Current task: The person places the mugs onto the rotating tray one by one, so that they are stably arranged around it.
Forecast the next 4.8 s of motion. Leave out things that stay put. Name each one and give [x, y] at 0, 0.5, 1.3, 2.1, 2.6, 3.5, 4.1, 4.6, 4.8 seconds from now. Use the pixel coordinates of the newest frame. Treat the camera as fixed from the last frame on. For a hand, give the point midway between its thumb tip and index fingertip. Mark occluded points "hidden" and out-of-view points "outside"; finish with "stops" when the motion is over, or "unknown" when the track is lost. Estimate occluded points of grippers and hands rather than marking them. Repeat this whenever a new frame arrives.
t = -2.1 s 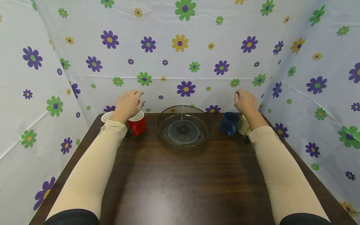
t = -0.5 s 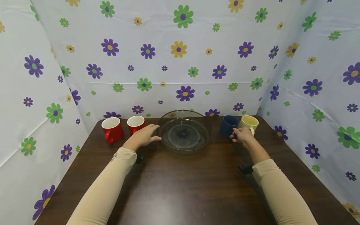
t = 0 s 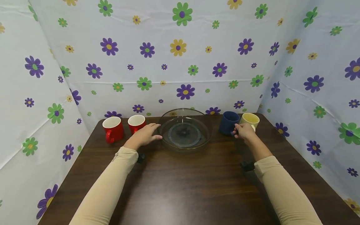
dark blue mug: [229, 122] [228, 118] [226, 114] [228, 111] [228, 110] [228, 109] [228, 107] [226, 106] [226, 105]
right hand: [236, 128] [237, 123] [236, 119] [239, 116] [240, 114] [240, 113] [241, 110] stops

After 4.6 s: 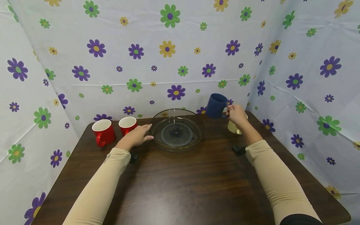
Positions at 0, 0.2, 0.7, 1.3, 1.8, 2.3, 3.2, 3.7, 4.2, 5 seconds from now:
dark blue mug: [216, 106] [216, 104] [214, 103] [210, 104] [205, 106] [199, 106] [189, 103] [182, 103] [176, 107] [169, 119]
right hand: [229, 109] [229, 108] [229, 106] [225, 106] [220, 105] [213, 105] [203, 102] [196, 101] [188, 105] [180, 118]

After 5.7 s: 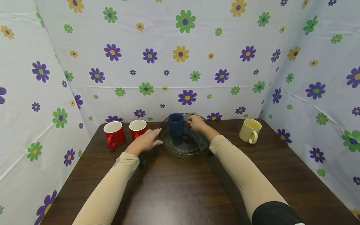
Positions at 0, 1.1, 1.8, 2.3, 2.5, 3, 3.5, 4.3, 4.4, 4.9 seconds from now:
right hand: [188, 124] [203, 120] [230, 121] [246, 127] [252, 126] [257, 129] [258, 132] [259, 135] stops

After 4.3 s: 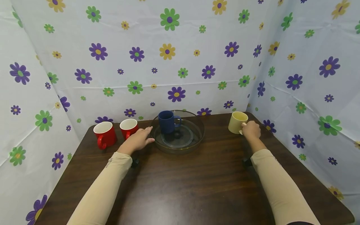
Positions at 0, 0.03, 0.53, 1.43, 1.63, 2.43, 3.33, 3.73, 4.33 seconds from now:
pale yellow mug: [237, 122] [238, 122] [237, 122] [237, 122] [236, 121] [231, 118] [225, 115] [222, 113] [218, 113]
right hand: [246, 127] [246, 127] [246, 127] [245, 128] [245, 126] [240, 123] [234, 120] [231, 118] [228, 116]

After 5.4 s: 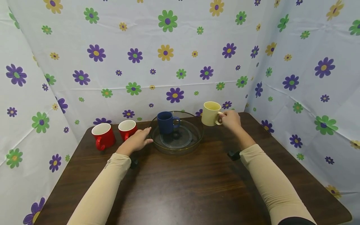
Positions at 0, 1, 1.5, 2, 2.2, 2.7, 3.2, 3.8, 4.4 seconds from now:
pale yellow mug: [211, 114] [206, 114] [204, 114] [200, 115] [199, 115] [195, 116] [190, 121] [185, 127] [182, 128]
right hand: [221, 117] [216, 117] [214, 117] [211, 117] [209, 118] [204, 120] [198, 124] [192, 130] [185, 135]

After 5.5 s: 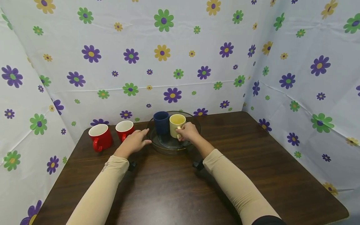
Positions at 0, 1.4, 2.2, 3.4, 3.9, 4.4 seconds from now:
left hand: [149, 136] [134, 132] [124, 141] [122, 137] [122, 134] [122, 132]
right hand: [177, 134] [198, 126] stops

